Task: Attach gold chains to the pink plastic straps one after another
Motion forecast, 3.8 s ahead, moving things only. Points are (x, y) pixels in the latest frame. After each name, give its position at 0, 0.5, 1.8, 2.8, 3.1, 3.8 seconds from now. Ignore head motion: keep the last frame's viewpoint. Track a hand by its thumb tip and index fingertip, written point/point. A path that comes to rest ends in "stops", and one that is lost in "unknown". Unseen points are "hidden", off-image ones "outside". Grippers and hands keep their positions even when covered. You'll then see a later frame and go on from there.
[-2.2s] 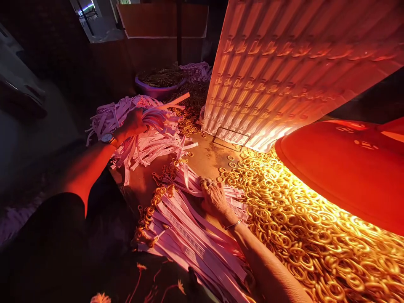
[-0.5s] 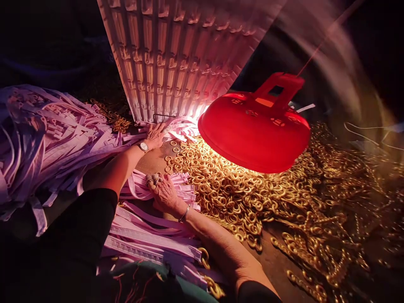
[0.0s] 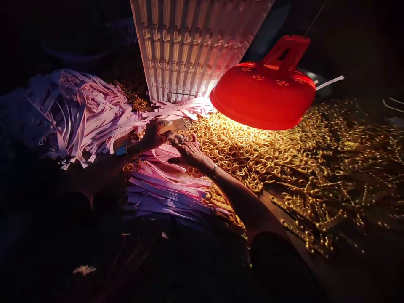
pink plastic strap: (170, 150) (186, 185) (176, 195) hidden hidden hidden
left hand: (168, 133)/(169, 125) (182, 194)/(178, 184) (174, 178)/(178, 175) (171, 145)/(169, 141) (171, 142)/(168, 141) (180, 158)/(181, 151)
right hand: (169, 159)/(169, 140) (192, 193)/(192, 181) (195, 198)/(192, 197) (232, 140)/(234, 134) (237, 138)/(239, 134) (221, 164)/(213, 162)

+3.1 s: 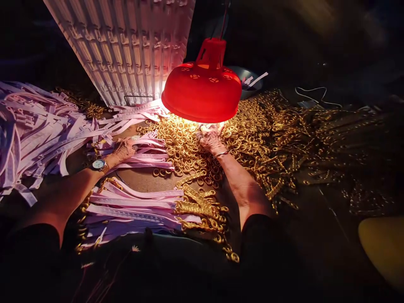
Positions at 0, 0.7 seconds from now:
left hand: (134, 146)/(132, 145) (146, 160)/(147, 154)
right hand: (196, 132)/(198, 129) (186, 159)/(179, 158)

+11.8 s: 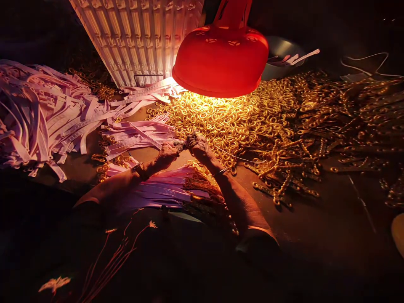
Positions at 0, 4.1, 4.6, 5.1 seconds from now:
pink plastic strap: hidden hidden (160, 144) (166, 154)
gold chain: hidden hidden (227, 152) (189, 158)

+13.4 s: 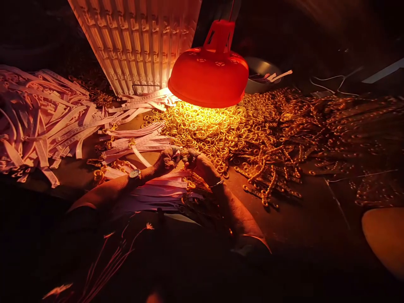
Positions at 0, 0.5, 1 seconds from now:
pink plastic strap: (174, 168) (165, 170) (161, 177)
gold chain: (193, 168) (194, 173) (198, 176)
right hand: (184, 150)/(184, 154) (182, 151)/(185, 156) (193, 132)/(192, 135)

